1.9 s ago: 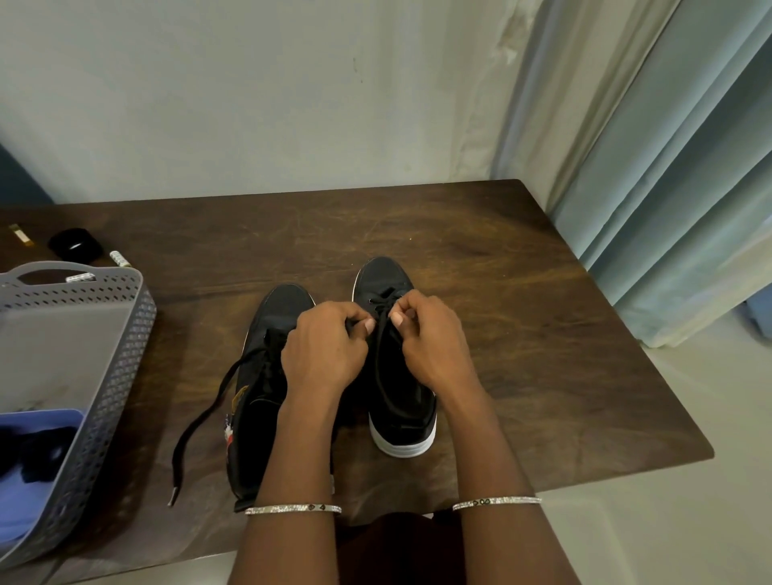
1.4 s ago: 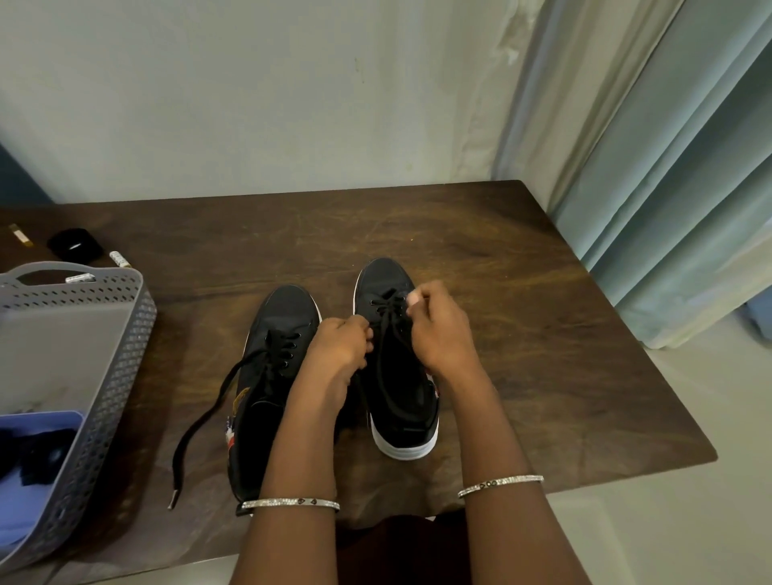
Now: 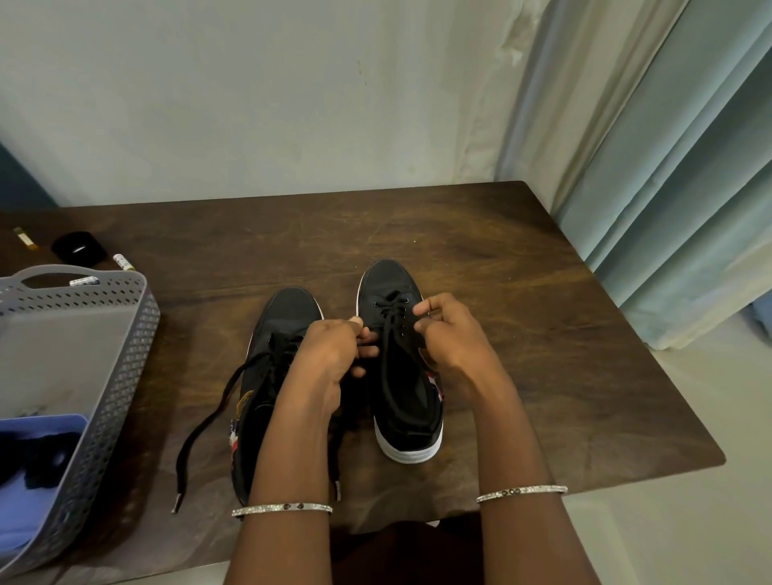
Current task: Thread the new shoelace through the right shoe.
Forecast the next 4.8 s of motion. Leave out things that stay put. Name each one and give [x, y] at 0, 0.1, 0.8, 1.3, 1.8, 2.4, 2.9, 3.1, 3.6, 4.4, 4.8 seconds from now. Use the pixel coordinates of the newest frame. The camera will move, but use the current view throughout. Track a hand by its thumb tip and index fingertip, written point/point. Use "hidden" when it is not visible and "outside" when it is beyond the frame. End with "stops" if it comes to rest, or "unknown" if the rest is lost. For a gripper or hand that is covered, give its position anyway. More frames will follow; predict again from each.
black shoelace: [392, 315] [391, 315] [383, 324] [390, 314] [377, 313] [409, 294] [399, 299] [380, 280] [392, 311] [401, 323] [406, 325]
left hand: [357, 320]/[369, 333] [355, 320]/[367, 332] [368, 348]/[358, 369] [376, 319]/[375, 324] [361, 287]/[380, 279] [333, 309]/[338, 299] [385, 290]/[397, 282] [294, 284]/[304, 272] [361, 312]/[388, 262] [399, 312]/[401, 313] [400, 322]/[404, 321]
right hand: [425, 326]/[412, 311] [418, 316]/[405, 303] [393, 335]/[399, 314] [404, 306]/[405, 302] [372, 293]/[364, 312] [532, 252]/[519, 266] [409, 276]/[411, 308] [456, 266]/[454, 293] [419, 292]/[420, 295] [391, 353]/[402, 330] [410, 340]/[408, 331]

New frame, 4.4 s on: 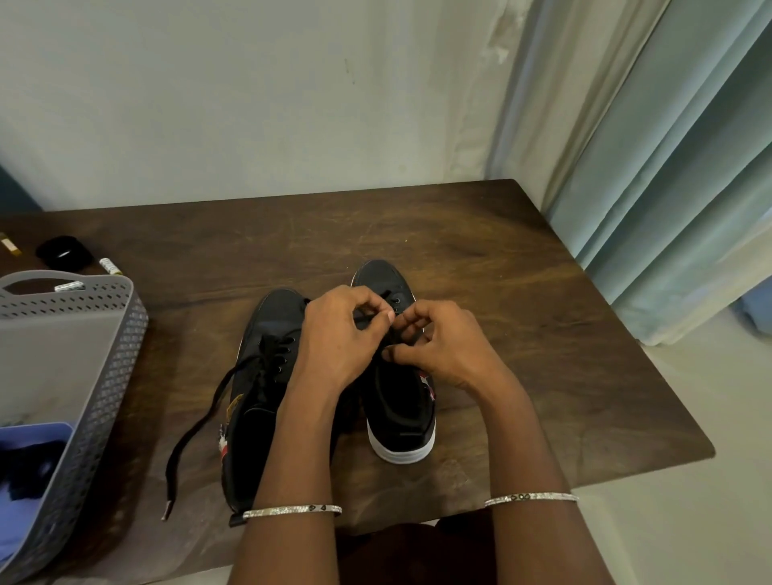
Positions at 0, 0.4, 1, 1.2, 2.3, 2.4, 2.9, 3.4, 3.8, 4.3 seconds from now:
black shoelace: [392, 323] [397, 325] [408, 327] [407, 327] [395, 315] [393, 314] [425, 309] [397, 315] [413, 323] [417, 309]
left hand: [389, 312]/[391, 313] [391, 322]/[395, 321] [393, 324]/[395, 327] [396, 322]/[397, 327] [403, 333]/[328, 272] [405, 332]/[327, 274] [407, 331]/[327, 281] [406, 328]/[329, 284] [405, 326]/[340, 286] [402, 320]/[339, 284]
right hand: [382, 353]/[393, 330] [402, 340]/[399, 331] [410, 341]/[403, 331] [411, 336]/[405, 331] [424, 298]/[418, 302] [415, 321]/[407, 321] [467, 273]/[461, 278] [416, 321]/[412, 326] [447, 285]/[455, 295] [436, 301]/[431, 302]

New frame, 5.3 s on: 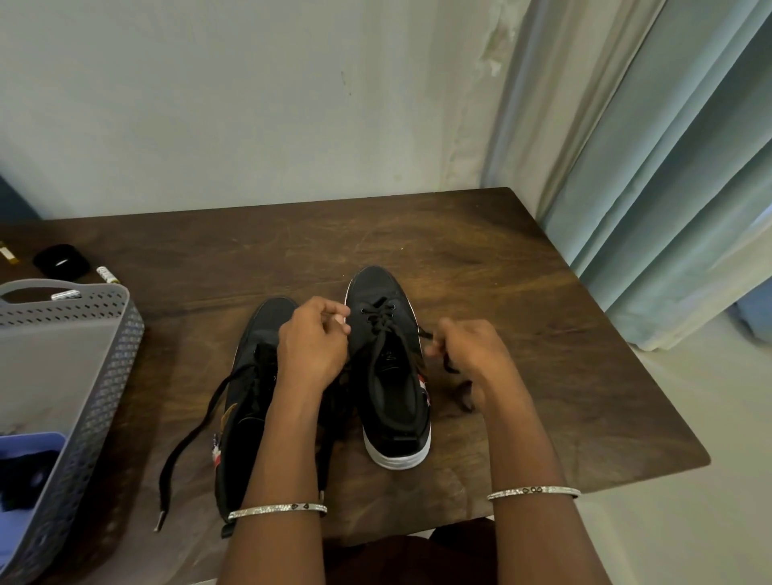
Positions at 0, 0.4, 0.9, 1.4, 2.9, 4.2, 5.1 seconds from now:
left hand: [334, 314]/[348, 315] [373, 334]/[370, 344] [346, 329]/[355, 343] [359, 326]/[372, 326] [366, 319]/[365, 324] [352, 340]/[361, 347] [369, 332]/[376, 333]
right hand: [432, 329]/[424, 350] [404, 337]/[395, 330] [416, 332]/[416, 350] [405, 322]/[397, 317] [396, 316]/[397, 318] [407, 337]/[407, 347] [400, 335]/[399, 345]

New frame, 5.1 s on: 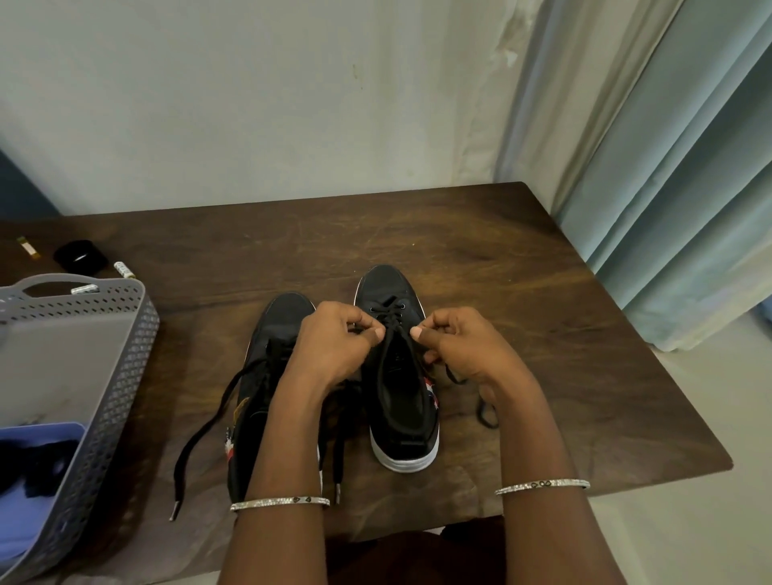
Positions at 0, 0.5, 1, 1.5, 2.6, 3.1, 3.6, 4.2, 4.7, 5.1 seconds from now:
left hand: [380, 329]/[387, 330] [372, 316]/[376, 325] [366, 317]/[379, 310] [364, 321]/[378, 309] [376, 317]/[379, 312] [376, 314]/[382, 314] [372, 310]/[372, 313] [369, 318]/[374, 323] [382, 333]/[382, 331] [383, 329]/[385, 326]
right hand: [411, 331]/[410, 342] [422, 308]/[417, 308] [404, 311]/[398, 313] [402, 311]/[395, 311] [403, 323]/[397, 317] [405, 313]/[402, 315] [402, 317]/[397, 314] [416, 321]/[406, 322] [403, 331]/[401, 331] [405, 324]/[404, 323]

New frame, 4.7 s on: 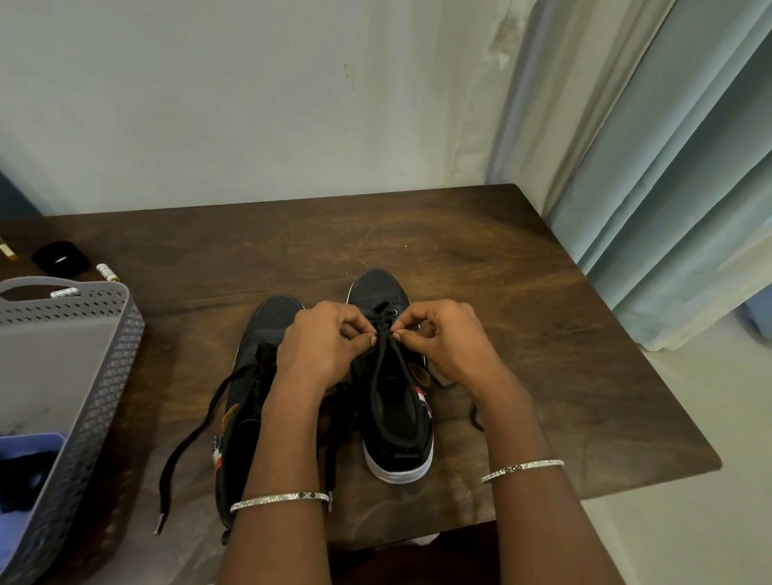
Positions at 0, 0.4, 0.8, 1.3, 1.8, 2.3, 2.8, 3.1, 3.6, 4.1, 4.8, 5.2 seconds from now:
black shoelace: [384, 324] [388, 321] [388, 327] [384, 328] [385, 330] [386, 327] [384, 334] [399, 346] [411, 305] [505, 123] hidden hidden
left hand: [374, 336]/[375, 335] [376, 333]/[378, 330] [381, 327]/[375, 334] [358, 346]/[359, 356] [346, 342]/[357, 355] [367, 331]/[367, 353] [359, 330]/[365, 364] [347, 282]/[355, 324] [356, 37]/[380, 112] unknown
right hand: [396, 335]/[394, 334] [398, 327]/[397, 326] [400, 349]/[400, 350] [412, 345]/[410, 359] [412, 339]/[422, 369] [409, 329]/[409, 332] [417, 339]/[428, 375] [438, 288]/[448, 339] [471, 89]/[496, 186] unknown

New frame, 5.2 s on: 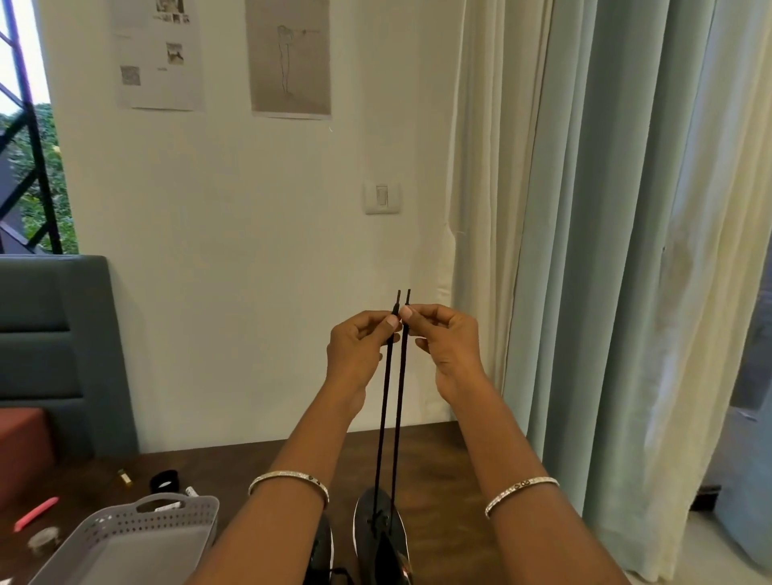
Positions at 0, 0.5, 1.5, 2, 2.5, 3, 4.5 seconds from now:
black shoelace: [393, 402] [394, 397] [391, 408] [391, 411] [390, 410] [384, 403] [379, 511]
left hand: [395, 316]/[397, 314] [393, 316]/[396, 310] [397, 328]/[398, 324] [400, 330]/[396, 331] [374, 334]/[378, 334] [364, 313]/[355, 325] [373, 474]/[367, 462]
right hand: [403, 311]/[405, 309] [401, 309]/[402, 306] [401, 329]/[396, 327] [408, 319]/[403, 336] [386, 367]/[391, 364] [414, 326]/[405, 334] [414, 480]/[421, 461]

